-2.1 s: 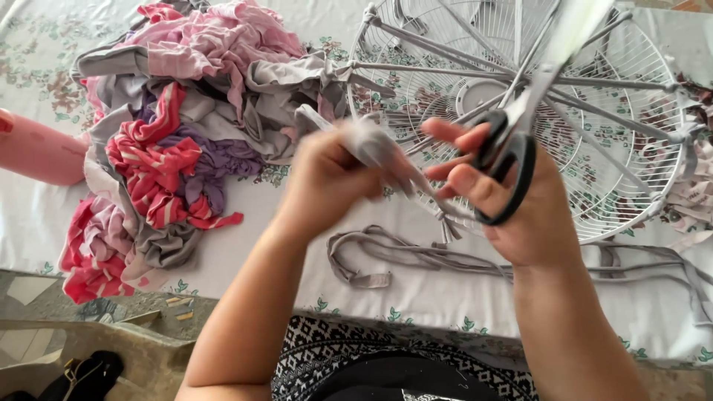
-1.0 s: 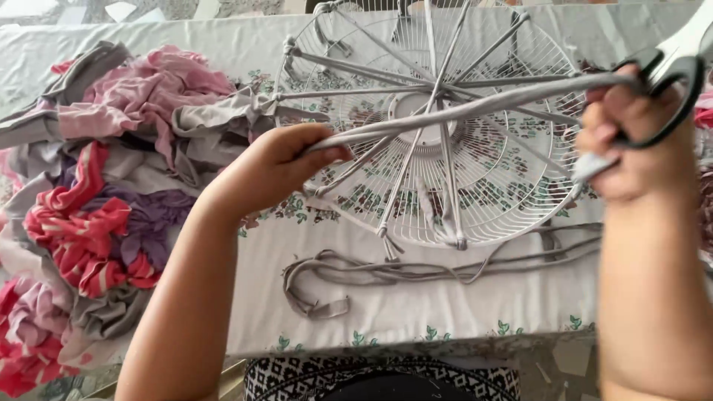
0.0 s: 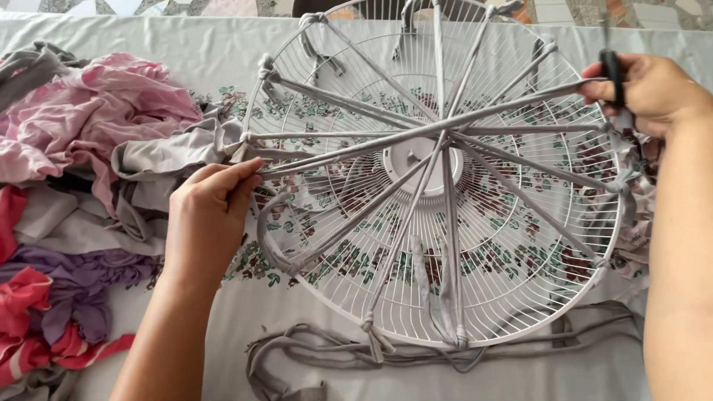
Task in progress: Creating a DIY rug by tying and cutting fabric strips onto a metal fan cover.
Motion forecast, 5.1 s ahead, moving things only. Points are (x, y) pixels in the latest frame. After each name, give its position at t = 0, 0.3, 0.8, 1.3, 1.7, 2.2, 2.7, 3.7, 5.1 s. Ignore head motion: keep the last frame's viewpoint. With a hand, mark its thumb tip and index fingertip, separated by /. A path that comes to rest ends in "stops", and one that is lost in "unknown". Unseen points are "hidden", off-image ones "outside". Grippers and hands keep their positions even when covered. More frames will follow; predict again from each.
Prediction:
black-handled scissors: (609, 61) (660, 40) (648, 38) (669, 46) (584, 283) (688, 350) (654, 344) (559, 320) outside
wide light grey fabric strip: (435, 127) (448, 123) (450, 121) (453, 152) (368, 276) (362, 302) (347, 307) (370, 304) (422, 276)
left hand: (252, 181)/(258, 162) (258, 189)/(261, 176) (266, 182)/(265, 170) (286, 253)/(294, 224) outside/(430, 397) outside outside outside (409, 382)/(414, 216)
right hand: (587, 89)/(587, 77) (625, 63)/(639, 53) (614, 75)/(638, 60) (625, 101)/(626, 78) (508, 363)/(513, 338) (533, 395)/(566, 362) (515, 399)/(543, 364) outside/(488, 357) outside

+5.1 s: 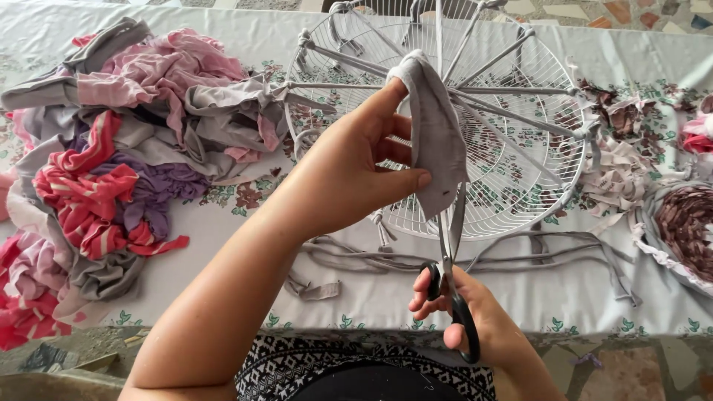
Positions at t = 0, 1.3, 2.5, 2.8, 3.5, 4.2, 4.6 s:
black-handled scissors: (448, 262) (448, 264) (443, 265) (445, 257) (444, 263) (430, 258) (427, 264)
wide light grey fabric strip: (429, 111) (434, 124) (421, 139) (422, 134) (427, 152) (401, 188) (401, 144)
left hand: (420, 185)/(425, 78) (428, 194)/(428, 140) (414, 211)/(427, 128) (416, 216)/(426, 126) (416, 244)/(431, 158) (416, 138)/(389, 179) (410, 170)/(407, 169)
right hand: (452, 335)/(418, 289) (449, 327)/(438, 315) (445, 321)/(434, 310) (451, 315)/(438, 308) (439, 309)/(439, 310) (425, 301)/(423, 296) (421, 304)/(425, 304)

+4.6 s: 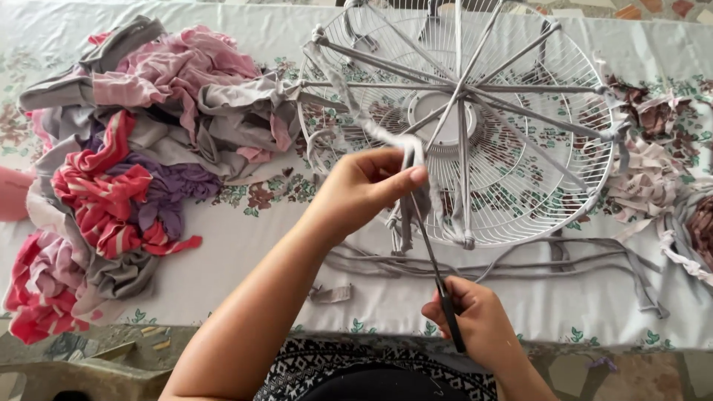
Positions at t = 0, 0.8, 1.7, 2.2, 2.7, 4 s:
wide light grey fabric strip: (410, 150) (400, 148) (384, 144) (380, 146) (380, 143) (407, 174)
left hand: (419, 177)/(416, 175) (403, 224)/(406, 148) (400, 190)/(387, 141) (386, 182)/(381, 135) (392, 210)/(385, 132) (401, 253)/(411, 162)
right hand: (429, 311)/(433, 310) (434, 325)/(441, 326) (436, 314)/(432, 311) (431, 309)/(433, 309) (426, 317)/(433, 315) (443, 318)/(435, 321)

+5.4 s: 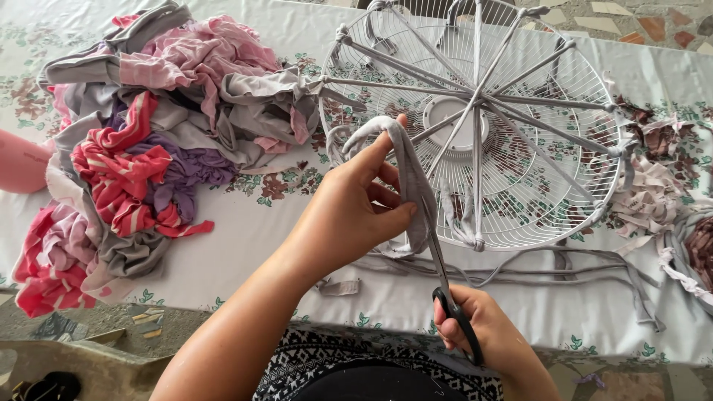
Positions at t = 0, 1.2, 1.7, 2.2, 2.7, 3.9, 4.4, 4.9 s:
black-handled scissors: (440, 271) (449, 272) (449, 266) (456, 249) (442, 250) (446, 264) (436, 266) (435, 263)
wide light grey fabric strip: (408, 167) (428, 174) (425, 157) (445, 172) (414, 166) (424, 166) (410, 166) (406, 164)
left hand: (404, 216)/(409, 123) (416, 248)/(442, 142) (429, 173)/(428, 94) (422, 192)/(432, 183) (420, 168)/(419, 148) (412, 172)/(403, 130) (421, 191)/(407, 125) (403, 185)/(392, 119)
right hand: (434, 325)/(442, 324) (454, 322)/(450, 328) (439, 307)/(439, 304) (448, 285)/(446, 292) (430, 288)/(435, 292) (450, 307)/(441, 315) (430, 314)/(436, 315) (428, 303)/(436, 309)

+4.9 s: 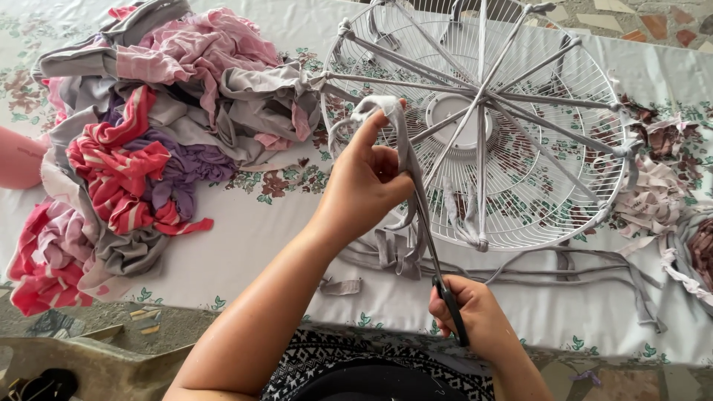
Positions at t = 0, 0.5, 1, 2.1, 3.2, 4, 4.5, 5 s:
black-handled scissors: (435, 262) (442, 257) (449, 271) (457, 271) (454, 260) stops
wide light grey fabric strip: (407, 162) (413, 157) (417, 166) (421, 169) (427, 180) (432, 181) stops
left hand: (403, 183)/(393, 116) (431, 179)/(407, 120) (425, 191)/(407, 112) (430, 230)/(426, 124) (417, 181)/(393, 175) (421, 216)/(436, 132) (428, 229)/(429, 122) (429, 227)/(431, 127)
right hand: (427, 302)/(435, 308) (432, 298)/(440, 305) (467, 322)/(444, 325) (473, 316)/(461, 322) (452, 291)/(445, 304) (457, 310)/(445, 309) (459, 311)/(445, 310) (438, 307)/(446, 312)

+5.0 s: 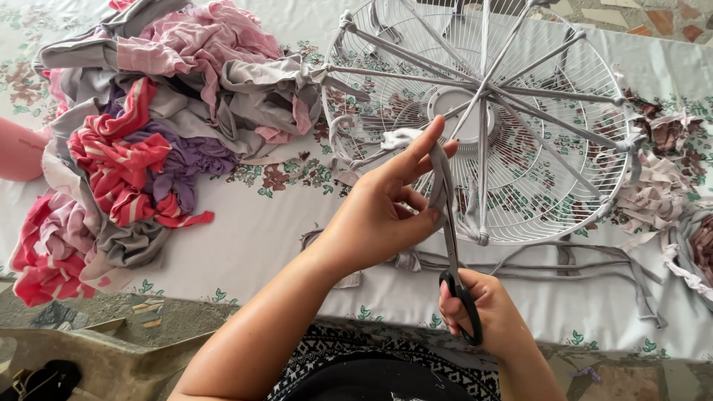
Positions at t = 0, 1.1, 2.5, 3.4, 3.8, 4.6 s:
black-handled scissors: (452, 256) (570, 225) (561, 198) (467, 267) (467, 258) (464, 262)
wide light grey fabric strip: (439, 178) (434, 170) (434, 163) (457, 162) (465, 162) (444, 154)
left hand: (434, 220)/(438, 118) (443, 193)/(431, 123) (435, 196)/(433, 144) (449, 216)/(465, 152) (458, 222)/(479, 152) (449, 182)/(451, 140)
right hand: (441, 302)/(448, 307) (502, 252)/(508, 235) (499, 207)/(503, 205) (479, 329)/(442, 305) (464, 305)/(453, 306) (466, 313)/(449, 307)

